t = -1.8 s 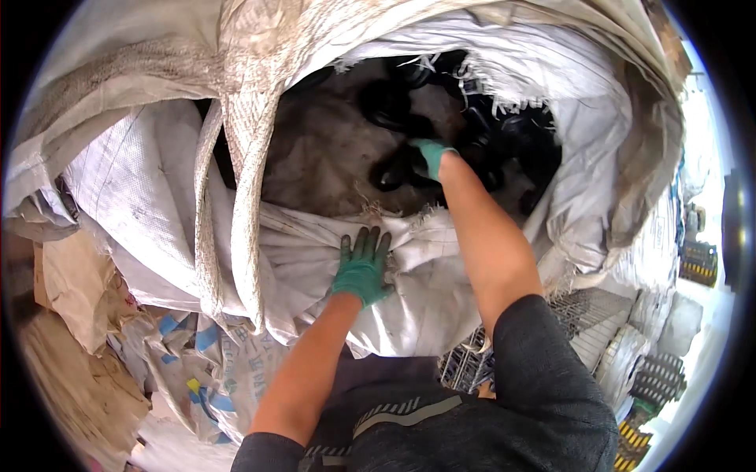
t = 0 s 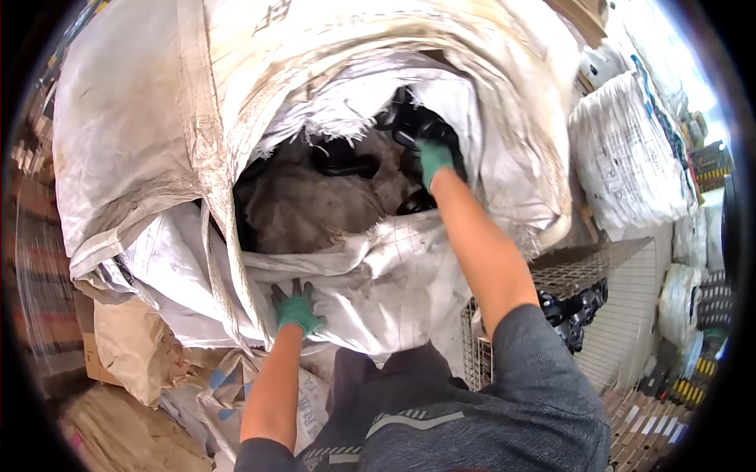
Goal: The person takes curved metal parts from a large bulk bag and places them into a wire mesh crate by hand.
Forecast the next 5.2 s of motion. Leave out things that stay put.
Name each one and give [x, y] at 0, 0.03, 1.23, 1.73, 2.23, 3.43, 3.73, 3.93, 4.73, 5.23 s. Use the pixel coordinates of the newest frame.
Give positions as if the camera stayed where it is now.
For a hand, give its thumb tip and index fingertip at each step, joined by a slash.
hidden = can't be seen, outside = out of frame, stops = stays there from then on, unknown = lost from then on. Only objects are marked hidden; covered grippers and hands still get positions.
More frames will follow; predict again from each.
black curved metal part: [430, 137] [432, 132] [533, 359] hidden hidden hidden hidden hidden hidden hidden
black curved metal part: hidden hidden [406, 181] [406, 181] [387, 192] [534, 322] hidden hidden hidden hidden
black curved metal part: hidden hidden hidden hidden hidden [405, 191] [405, 191] [401, 193] [384, 181] [516, 345]
left hand: [324, 320]/[308, 282] [326, 317]/[310, 279] [290, 293]/[285, 269] [322, 323]/[303, 284] [332, 323]/[311, 285] [311, 321]/[298, 283] [322, 323]/[306, 285] [327, 320]/[310, 283] [325, 316]/[311, 281] [300, 301]/[296, 283]
right hand: [412, 147]/[421, 145] [416, 134]/[426, 135] [541, 346]/[540, 348] [501, 314]/[494, 298] [361, 179]/[373, 180] [538, 336]/[534, 330] [423, 254]/[414, 247] [405, 190]/[404, 188] [410, 173]/[401, 130] [528, 347]/[523, 323]

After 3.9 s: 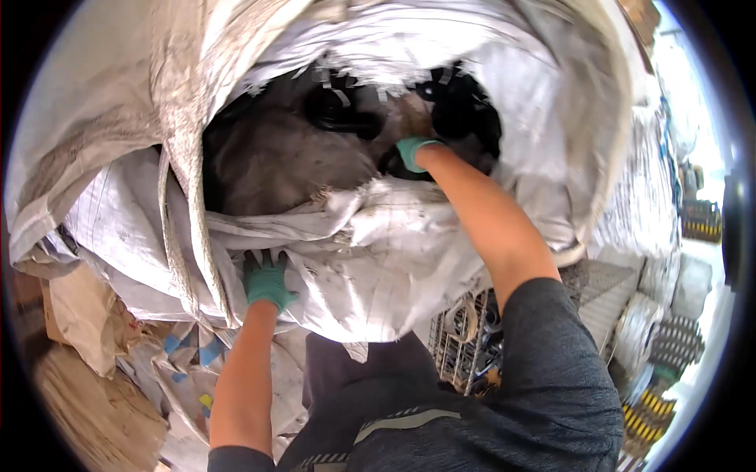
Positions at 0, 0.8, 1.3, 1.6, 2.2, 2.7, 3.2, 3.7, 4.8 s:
black curved metal part: [404, 164] [420, 158] [493, 352] [581, 312] hidden hidden hidden hidden hidden
black curved metal part: [338, 112] [338, 112] [338, 112] [338, 112] [338, 112] [333, 116] [356, 197] [510, 365] hidden
left hand: [296, 295]/[282, 250] [295, 290]/[283, 247] [267, 267]/[263, 245] [279, 262]/[273, 229] [348, 192]/[346, 164] [334, 125]/[338, 109] [352, 213]/[337, 173] [470, 376]/[497, 350] [394, 69]/[383, 48]
right hand: [409, 161]/[407, 159] [452, 154]/[459, 99] [504, 355]/[504, 330] [578, 327]/[579, 315] [551, 300]/[561, 289] [539, 302]/[544, 293] [538, 295]/[539, 292] [514, 377]/[502, 363] [401, 420]/[402, 414]

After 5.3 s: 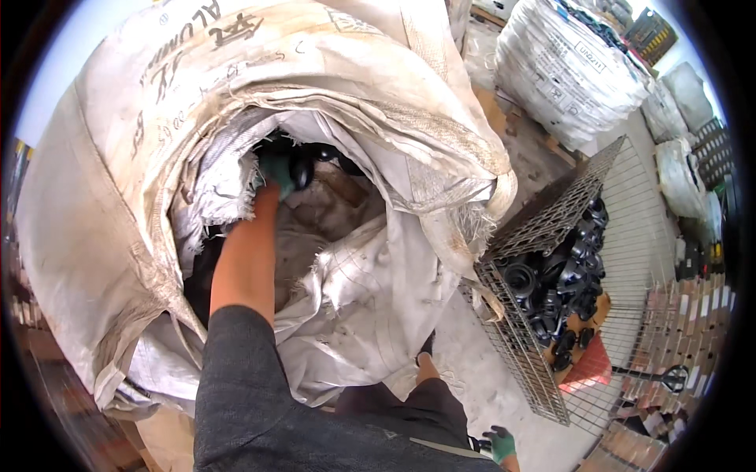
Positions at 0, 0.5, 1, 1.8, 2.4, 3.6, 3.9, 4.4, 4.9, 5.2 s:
black curved metal part: [289, 163] [383, 315] [507, 328] hidden hidden hidden hidden hidden hidden hidden
black curved metal part: hidden hidden hidden [284, 242] [324, 246] [529, 305] [606, 232] hidden hidden hidden
black curved metal part: hidden hidden hidden hidden hidden hidden hidden hidden [273, 271] [286, 312]
left hand: [299, 183]/[287, 168] [395, 348]/[388, 317] [494, 334]/[486, 323] [282, 254]/[277, 242] [318, 227]/[303, 216] [468, 318]/[462, 314] [339, 327]/[339, 320] [288, 255]/[275, 236] [285, 283]/[278, 261] [285, 350]/[274, 307]
right hand: [492, 432]/[494, 426] [448, 364]/[447, 325] [520, 336]/[504, 328] [485, 407]/[484, 402] [503, 396]/[504, 386] [539, 321]/[526, 318] [614, 234]/[607, 232] [504, 378]/[501, 375] [493, 406]/[491, 401] [442, 352]/[431, 330]

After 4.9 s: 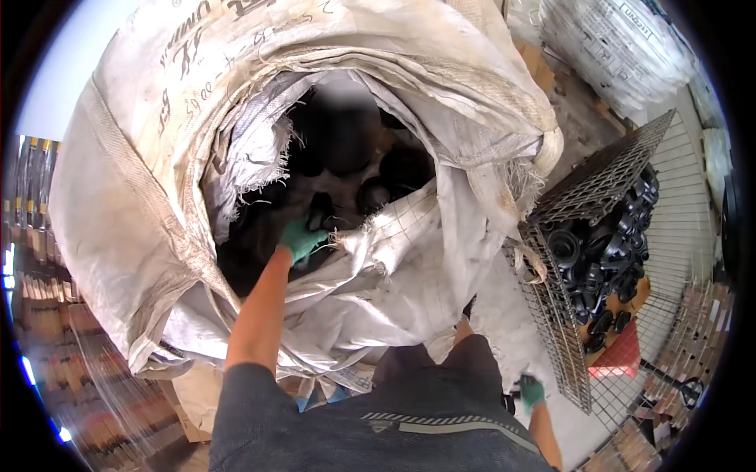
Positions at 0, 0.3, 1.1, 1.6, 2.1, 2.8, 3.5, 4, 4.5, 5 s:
black curved metal part: [314, 227] [319, 269] [666, 228] hidden hidden hidden hidden hidden hidden hidden
black curved metal part: [374, 196] hidden hidden [381, 193] [365, 203] [497, 335] [640, 203] hidden hidden hidden
black curved metal part: [406, 169] [406, 169] [406, 169] [406, 169] [406, 169] hidden hidden [408, 175] [345, 201] [523, 317]
left hand: [326, 238]/[320, 216] [314, 308]/[308, 263] [436, 275]/[432, 261] [385, 196]/[380, 187] [375, 214]/[371, 203] [455, 363]/[467, 328] [376, 276]/[375, 247] [407, 185]/[406, 167] [320, 181]/[301, 169] [475, 311]/[477, 285]
right hand: [521, 385]/[520, 379] [478, 323]/[470, 297] [669, 232]/[667, 222] [549, 352]/[547, 348] [524, 405]/[524, 399] [525, 327]/[511, 316] [644, 197]/[642, 192] [510, 423]/[509, 422] [521, 340]/[525, 329] [513, 326]/[506, 302]

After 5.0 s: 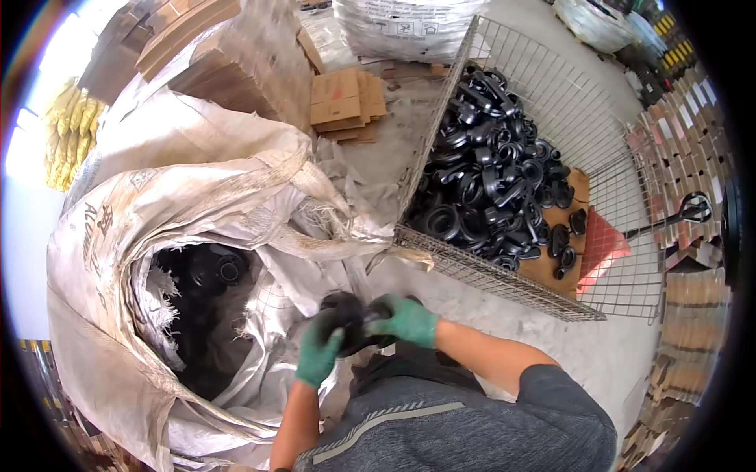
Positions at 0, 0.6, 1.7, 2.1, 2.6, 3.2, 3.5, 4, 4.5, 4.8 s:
black curved metal part: [352, 322] [490, 127] hidden hidden hidden hidden hidden hidden hidden hidden
black curved metal part: [228, 268] [228, 268] [230, 320] [357, 365] [495, 236] hidden hidden hidden hidden hidden
black curved metal part: hidden hidden hidden hidden hidden [236, 268] [238, 264] [221, 328] [396, 294] [525, 226]
left hand: [341, 333]/[332, 313] [294, 349]/[286, 333] [210, 308]/[217, 306] [325, 388]/[320, 364] [362, 321]/[352, 288] [238, 308]/[229, 301] [241, 255]/[231, 251] [225, 335]/[214, 323] [344, 330]/[345, 317] [304, 370]/[299, 360]
right hand: [365, 330]/[367, 311] [499, 128]/[498, 127] [440, 353]/[444, 342] [383, 309]/[366, 318] [499, 235]/[498, 234] [469, 306]/[467, 299] [522, 402]/[523, 397] [400, 338]/[394, 323] [428, 314]/[423, 296] [516, 232]/[516, 230]

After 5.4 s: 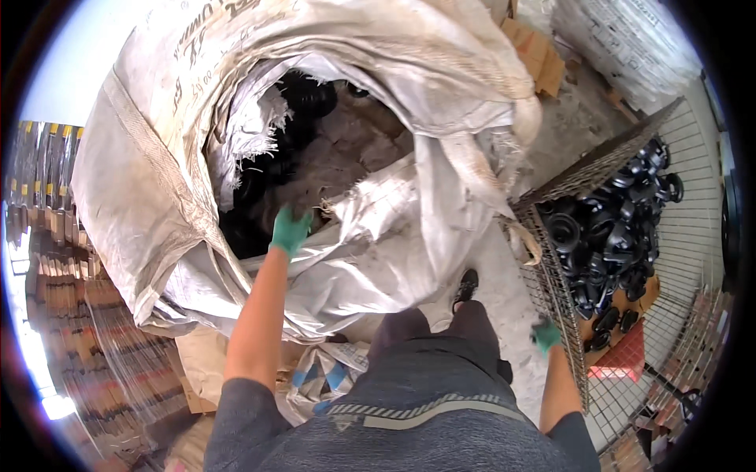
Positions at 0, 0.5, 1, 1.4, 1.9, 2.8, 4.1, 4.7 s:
black curved metal part: hidden [289, 167] [417, 297] [547, 293] [609, 243] hidden hidden hidden
black curved metal part: hidden hidden hidden hidden hidden hidden [312, 208] [425, 253]
left hand: [310, 212]/[301, 198] [303, 168]/[298, 163] [383, 296]/[421, 266] [444, 259]/[449, 229] [279, 229]/[271, 216] [306, 249]/[307, 221] [327, 192]/[321, 182] [415, 275]/[445, 236]
right hand: [534, 327]/[538, 314] [508, 382]/[515, 372] [472, 290]/[468, 249] [571, 293]/[568, 293] [609, 244]/[607, 233] [504, 302]/[507, 284] [511, 387]/[522, 378] [487, 293]/[480, 254]

